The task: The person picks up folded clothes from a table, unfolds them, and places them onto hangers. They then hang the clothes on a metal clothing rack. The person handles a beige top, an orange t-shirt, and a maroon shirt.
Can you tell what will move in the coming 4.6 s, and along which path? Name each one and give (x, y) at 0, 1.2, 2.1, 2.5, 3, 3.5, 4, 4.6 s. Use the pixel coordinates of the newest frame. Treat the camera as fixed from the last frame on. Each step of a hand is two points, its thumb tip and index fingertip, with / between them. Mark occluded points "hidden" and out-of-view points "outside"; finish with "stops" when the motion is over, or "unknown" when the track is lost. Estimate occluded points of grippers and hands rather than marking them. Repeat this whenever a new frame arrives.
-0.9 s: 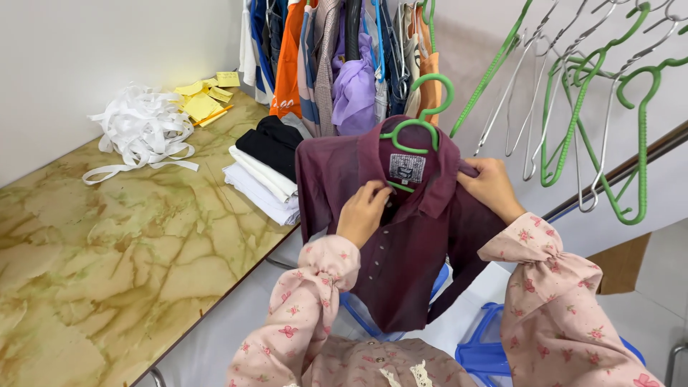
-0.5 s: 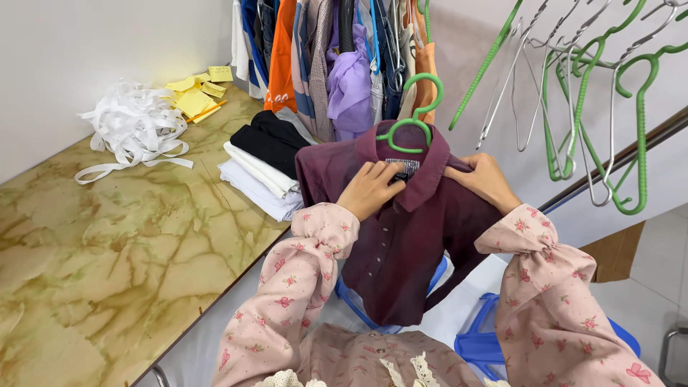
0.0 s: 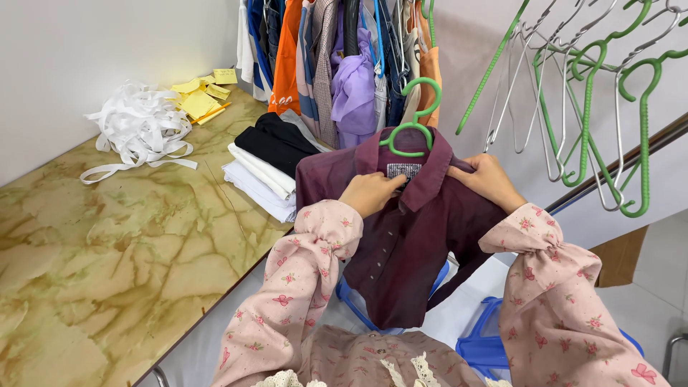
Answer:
maroon button-up shirt: (398, 231) (400, 234) (411, 233) (404, 230) (427, 237) (482, 239) (444, 204) (455, 139)
green plastic hanger: (412, 127) (406, 132) (406, 140) (405, 132) (442, 134) (532, 123) (486, 88) (530, 29)
left hand: (389, 192)/(403, 177) (394, 190)/(407, 176) (385, 194)/(384, 187) (387, 210)/(398, 168) (421, 201)/(424, 182) (449, 136)/(452, 119) (407, 137)/(403, 120) (409, 134)/(397, 126)
right hand: (450, 171)/(455, 177) (438, 180)/(447, 187) (443, 177)/(455, 184) (439, 168)/(446, 178) (472, 181)/(476, 192) (549, 187)/(545, 199) (497, 160)/(495, 169) (515, 114)/(521, 119)

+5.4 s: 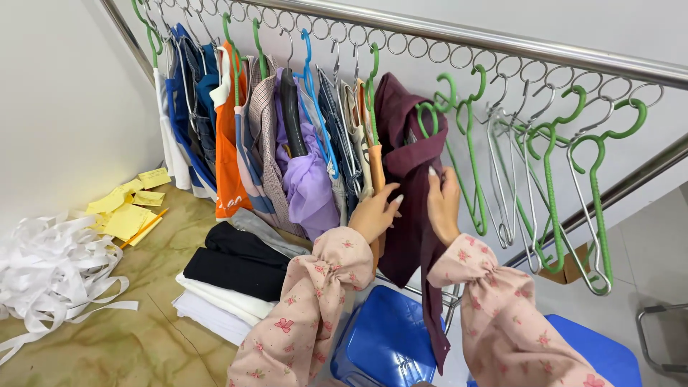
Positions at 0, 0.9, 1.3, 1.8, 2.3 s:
maroon button-up shirt: (410, 188) (398, 184) (402, 173) (407, 177) (387, 167)
green plastic hanger: (430, 108) (405, 83) (407, 86) (407, 86) hidden
left hand: (401, 201)/(401, 187) (391, 186)/(393, 179) (389, 194)/(386, 177) (387, 230)/(389, 225) (356, 252)/(361, 254)
right hand: (434, 171)/(433, 176) (402, 140)/(405, 143) (399, 191)/(415, 168) (405, 253)/(407, 248) (353, 256)/(352, 258)

